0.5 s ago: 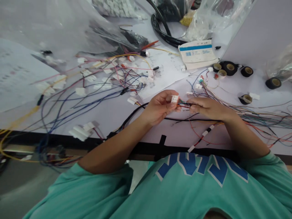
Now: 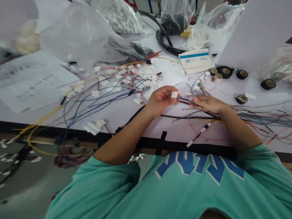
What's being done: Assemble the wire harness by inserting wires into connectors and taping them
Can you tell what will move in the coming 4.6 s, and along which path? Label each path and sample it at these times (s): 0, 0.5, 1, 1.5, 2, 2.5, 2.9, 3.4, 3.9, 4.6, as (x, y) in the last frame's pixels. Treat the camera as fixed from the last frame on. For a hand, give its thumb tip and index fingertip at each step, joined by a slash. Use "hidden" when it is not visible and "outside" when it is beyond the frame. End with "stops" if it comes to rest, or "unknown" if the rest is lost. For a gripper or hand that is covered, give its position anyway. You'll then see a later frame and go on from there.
multicolored wire bundle with white connector: (219, 113) (225, 117) (234, 114) (245, 119) (237, 115) (230, 113) (237, 114) (236, 114) (235, 114) (238, 115)
black tape roll: (241, 99) (241, 99) (241, 99) (241, 99) (241, 99) (241, 99) (241, 99) (238, 93) (235, 91) (233, 93)
left hand: (180, 101)/(177, 93) (199, 83)/(198, 82) (225, 80)/(223, 87) (250, 91)/(238, 86) (233, 79)/(227, 83) (223, 85)/(225, 86) (219, 86)/(218, 87) (225, 89)/(220, 91) (222, 91)/(219, 89) (231, 89)/(220, 92)
right hand: (190, 99)/(191, 109) (206, 92)/(204, 95) (223, 81)/(221, 85) (242, 68)/(244, 72) (238, 62)/(242, 65) (238, 55)/(235, 60) (249, 81)/(245, 82) (238, 95)/(233, 93) (235, 94)/(232, 98) (230, 98)/(230, 101)

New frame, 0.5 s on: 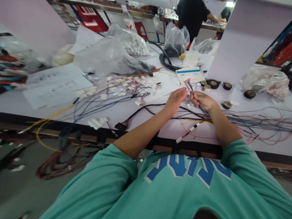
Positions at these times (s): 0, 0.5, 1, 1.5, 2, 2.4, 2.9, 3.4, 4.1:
multicolored wire bundle with white connector: (209, 117) (217, 114) (223, 115) (218, 114) (214, 114) (220, 115) stops
black tape roll: (226, 105) (226, 105) (226, 105) (226, 105) (226, 105) (226, 105) (224, 100) (214, 94) (212, 96)
left hand: (187, 89)/(186, 89) (206, 87)/(205, 91) (221, 92)/(214, 90) (211, 85)/(208, 88) (207, 91)/(208, 92) (204, 92)/(203, 92) (208, 94)/(204, 95) (206, 96)/(204, 94) (211, 92)/(204, 96)
right hand: (191, 95)/(192, 99) (206, 88)/(205, 91) (214, 77)/(217, 80) (213, 74)/(216, 76) (213, 69)/(214, 73) (230, 89)/(227, 90) (225, 102)/(221, 101) (216, 97)/(216, 102) (212, 100)/(213, 103)

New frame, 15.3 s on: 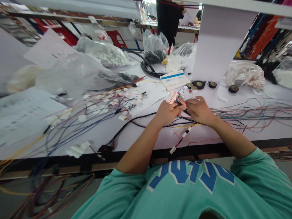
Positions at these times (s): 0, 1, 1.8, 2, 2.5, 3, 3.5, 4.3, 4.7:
multicolored wire bundle with white connector: (198, 120) (200, 118) (200, 117) (202, 114) (204, 113) (205, 115) (202, 118) (205, 118) (204, 120)
black tape roll: (187, 111) hidden (185, 114) (186, 113) (185, 113) (187, 113) (185, 114) (191, 114) (191, 117)
left hand: (185, 106)/(181, 114) (184, 104)/(180, 110) (186, 103)/(185, 107) (186, 103)/(184, 108) (184, 103)/(183, 106) (183, 102)/(183, 107) (184, 102)/(184, 105) (189, 107)/(189, 110) (193, 109)/(191, 110)
right hand: (187, 109)/(182, 109) (182, 117)/(176, 117) (191, 109)/(186, 104) (186, 121)/(183, 122) (185, 122)/(181, 122) (186, 121)/(183, 119) (187, 108)/(187, 111) (191, 120)/(189, 117) (190, 109)/(189, 111)

